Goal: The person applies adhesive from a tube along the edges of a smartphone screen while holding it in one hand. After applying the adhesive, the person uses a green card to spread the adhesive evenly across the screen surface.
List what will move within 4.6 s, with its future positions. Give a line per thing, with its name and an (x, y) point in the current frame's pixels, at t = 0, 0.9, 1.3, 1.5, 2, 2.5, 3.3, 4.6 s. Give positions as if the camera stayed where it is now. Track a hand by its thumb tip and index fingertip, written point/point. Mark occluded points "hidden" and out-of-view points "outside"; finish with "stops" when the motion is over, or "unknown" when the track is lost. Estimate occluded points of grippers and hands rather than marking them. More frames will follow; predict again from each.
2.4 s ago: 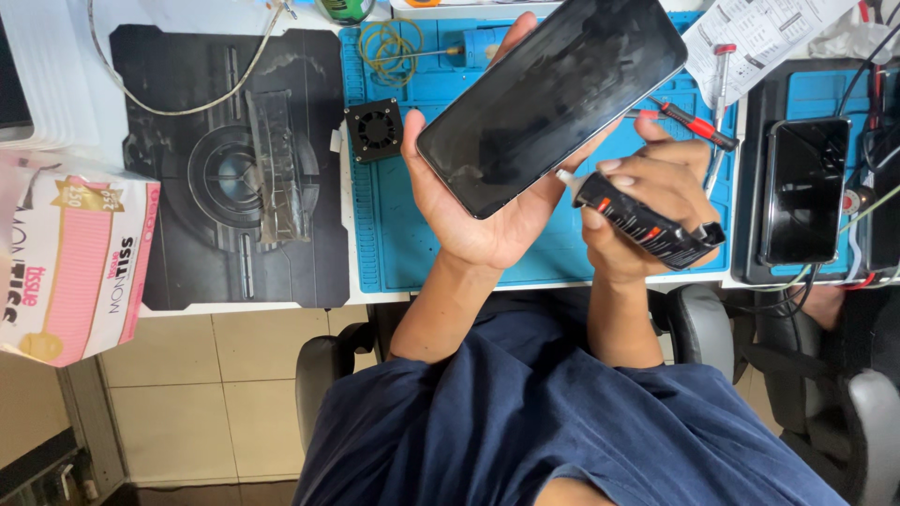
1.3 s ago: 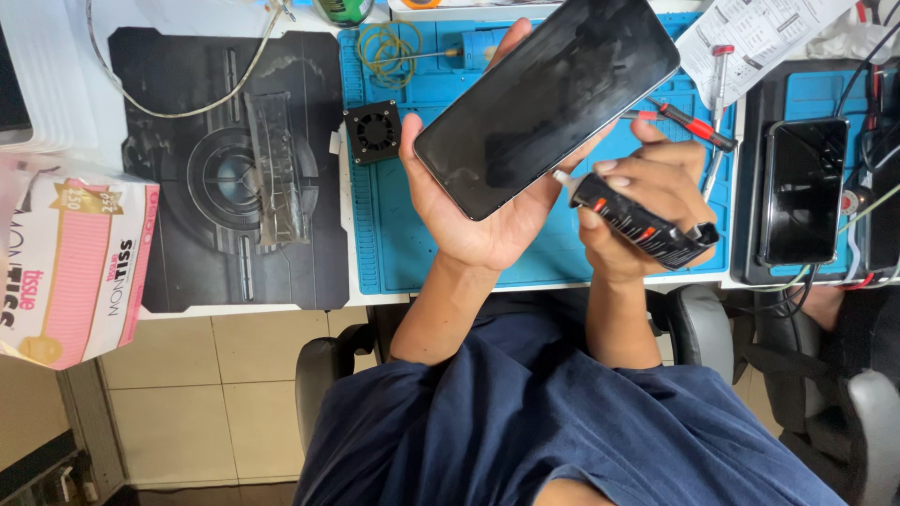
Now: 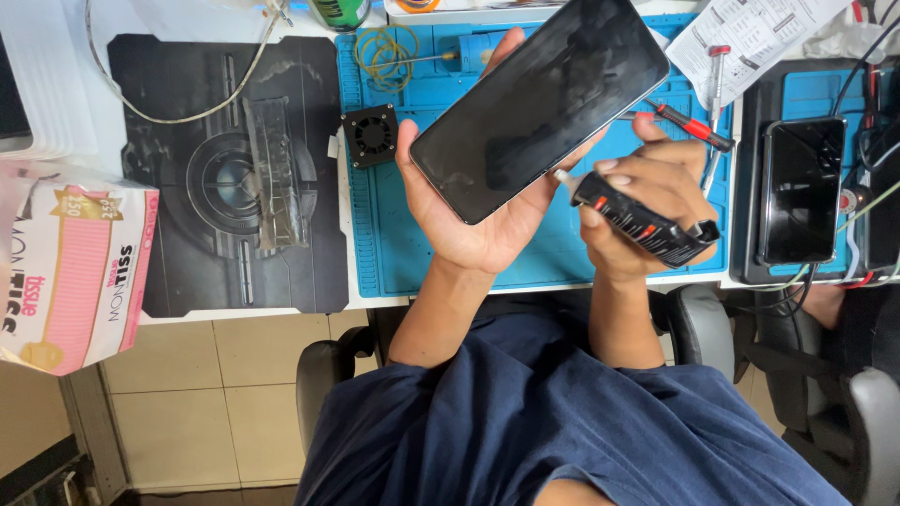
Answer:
black adhesive tube with white nozzle: (637, 221) (648, 217) (648, 218) (651, 215) (648, 217) (656, 215) (666, 212) (667, 218)
right hand: (576, 211)/(610, 180) (587, 204)/(618, 173) (587, 207)/(621, 173) (590, 203)/(623, 172) (589, 204)/(626, 173) (594, 202)/(628, 172) (598, 198)/(636, 170) (605, 204)/(641, 173)

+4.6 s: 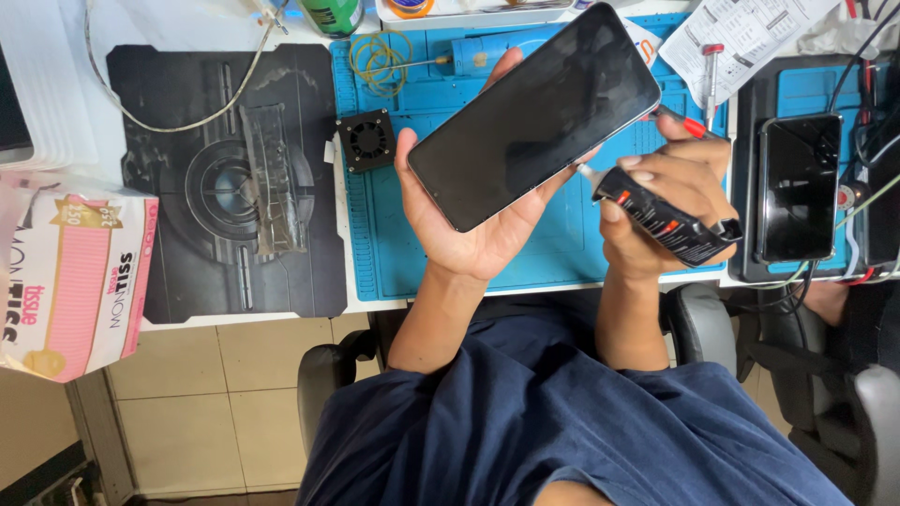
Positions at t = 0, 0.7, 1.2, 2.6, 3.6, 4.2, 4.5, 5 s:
black adhesive tube with white nozzle: (661, 216) (672, 213) (668, 215) (679, 216) (686, 213) (694, 211) (689, 211) (697, 211)
right hand: (599, 203)/(635, 172) (606, 195)/(644, 167) (609, 198)/(647, 170) (616, 198)/(655, 169) (625, 191)/(665, 166) (634, 189)/(673, 161) (629, 192)/(667, 164) (636, 188)/(675, 162)

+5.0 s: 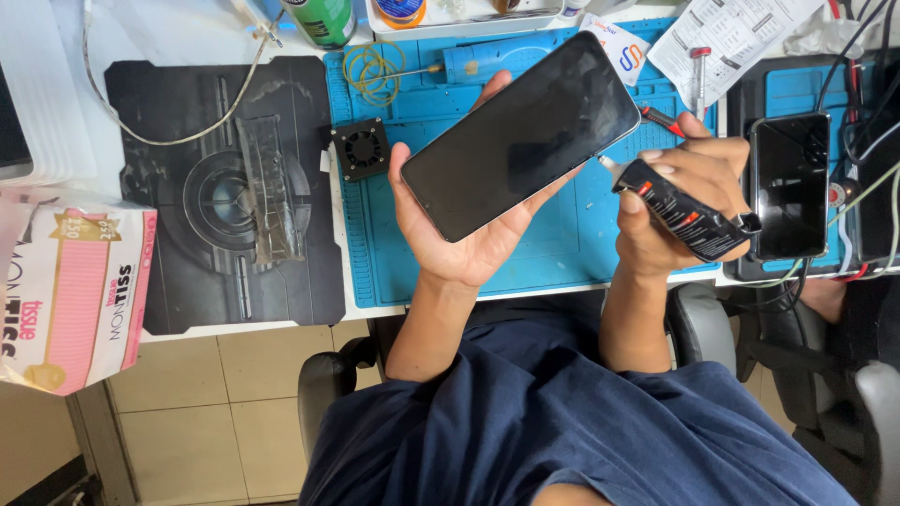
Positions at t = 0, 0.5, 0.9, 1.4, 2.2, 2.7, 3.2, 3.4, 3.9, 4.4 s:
black adhesive tube with white nozzle: (681, 211) (695, 207) (689, 210) (699, 207) (709, 204) (705, 207) (708, 206) (716, 203) stops
right hand: (621, 190)/(659, 165) (633, 188)/(667, 160) (634, 189)/(670, 164) (639, 187)/(674, 159) (648, 184)/(679, 160) (651, 186)/(681, 161) (654, 183)/(684, 159) (656, 183)/(686, 158) (657, 183)/(691, 156) (661, 181)/(695, 156)

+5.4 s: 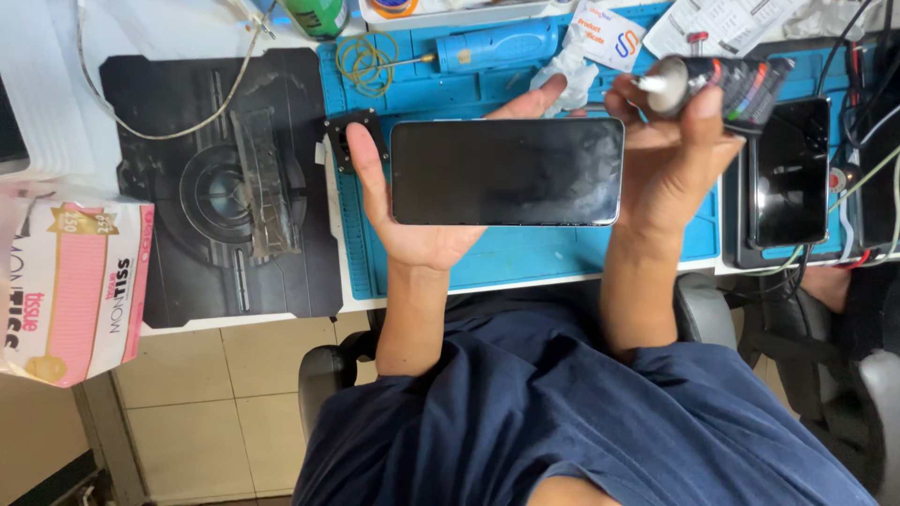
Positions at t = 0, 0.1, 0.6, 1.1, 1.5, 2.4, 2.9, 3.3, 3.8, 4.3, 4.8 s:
black-screen smartphone with silver frame: (506, 171) (514, 172) (482, 140) (446, 85) (422, 90) (416, 95) (421, 94) (431, 89) (481, 80) stops
black adhesive tube with white nozzle: (717, 93) (698, 85) (682, 97) (644, 206) (615, 226) (598, 226) (599, 227) (620, 216) (613, 226) stops
left hand: (346, 127)/(523, 97) (344, 122)/(525, 90) (398, 167)/(461, 47) (368, 111)/(432, 0) (347, 130)/(401, 12) (342, 132)/(397, 29) (349, 134)/(397, 27) (360, 117)/(421, 16) (408, 66)/(511, 8) (400, 77)/(505, 22) (401, 78)/(504, 26)
right hand: (715, 104)/(698, 70) (697, 89)/(669, 69) (665, 85)/(634, 76) (606, 204)/(627, 157) (570, 228)/(596, 189) (549, 215)/(579, 191) (550, 215)/(581, 191) (570, 207)/(599, 181) (557, 220)/(587, 187) stops

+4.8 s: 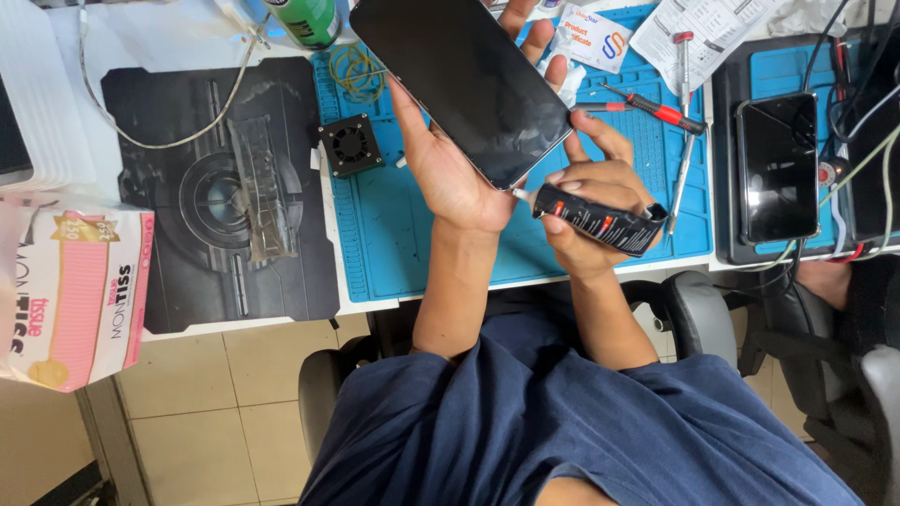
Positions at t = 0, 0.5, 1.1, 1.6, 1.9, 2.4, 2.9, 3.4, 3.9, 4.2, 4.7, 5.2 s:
black adhesive tube with white nozzle: (596, 219) (601, 215) (597, 217) (608, 210) (610, 210) (612, 211) (607, 213) (610, 211) (618, 208) stops
left hand: (386, 75)/(485, 23) (387, 75)/(477, 26) (388, 73)/(481, 22) (389, 71)/(480, 20) (393, 75)/(483, 6) (392, 72)/(483, 7) (389, 71)/(480, 22) (391, 73)/(484, 3) stops
right hand: (547, 212)/(570, 182) (549, 208)/(573, 179) (549, 207)/(572, 180) (555, 204)/(580, 175) (558, 203)/(582, 174) (565, 203)/(585, 175) (562, 206)/(584, 176) (564, 203)/(589, 174) (569, 203)/(592, 174) stops

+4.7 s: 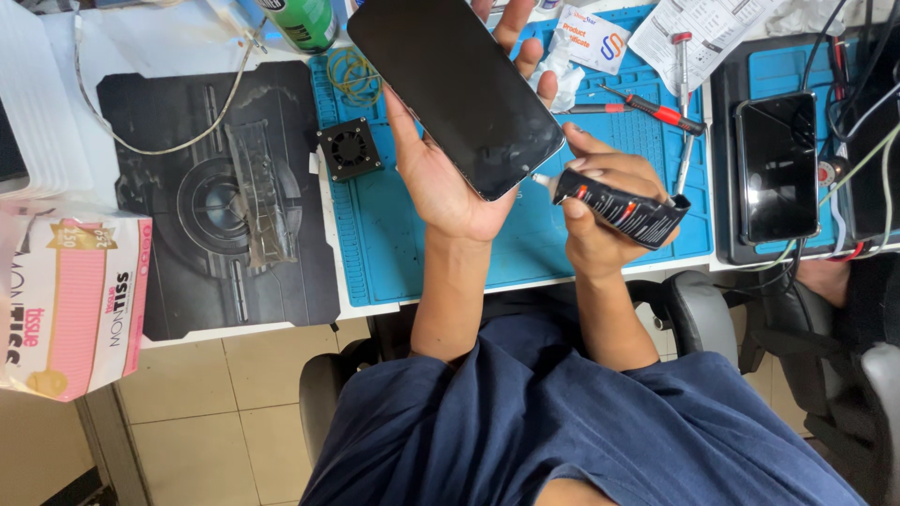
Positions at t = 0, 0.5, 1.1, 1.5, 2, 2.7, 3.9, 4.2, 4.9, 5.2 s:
black adhesive tube with white nozzle: (616, 208) (618, 209) (625, 207) (622, 209) (628, 207) (630, 206) (647, 204) (648, 204) (655, 201) (660, 202)
left hand: (386, 82)/(477, 10) (387, 76)/(482, 5) (385, 77)/(483, 9) (385, 79)/(484, 15) (387, 78)/(485, 17) (386, 79)/(483, 23) (396, 77)/(494, 13) (395, 79)/(493, 24) stops
right hand: (571, 201)/(592, 173) (575, 202)/(595, 173) (579, 203)/(598, 173) (582, 201)/(603, 172) (585, 199)/(605, 172) (589, 199)/(609, 169) (593, 193)/(618, 170) (596, 192)/(617, 170) (601, 192)/(623, 169) (605, 192)/(627, 170)

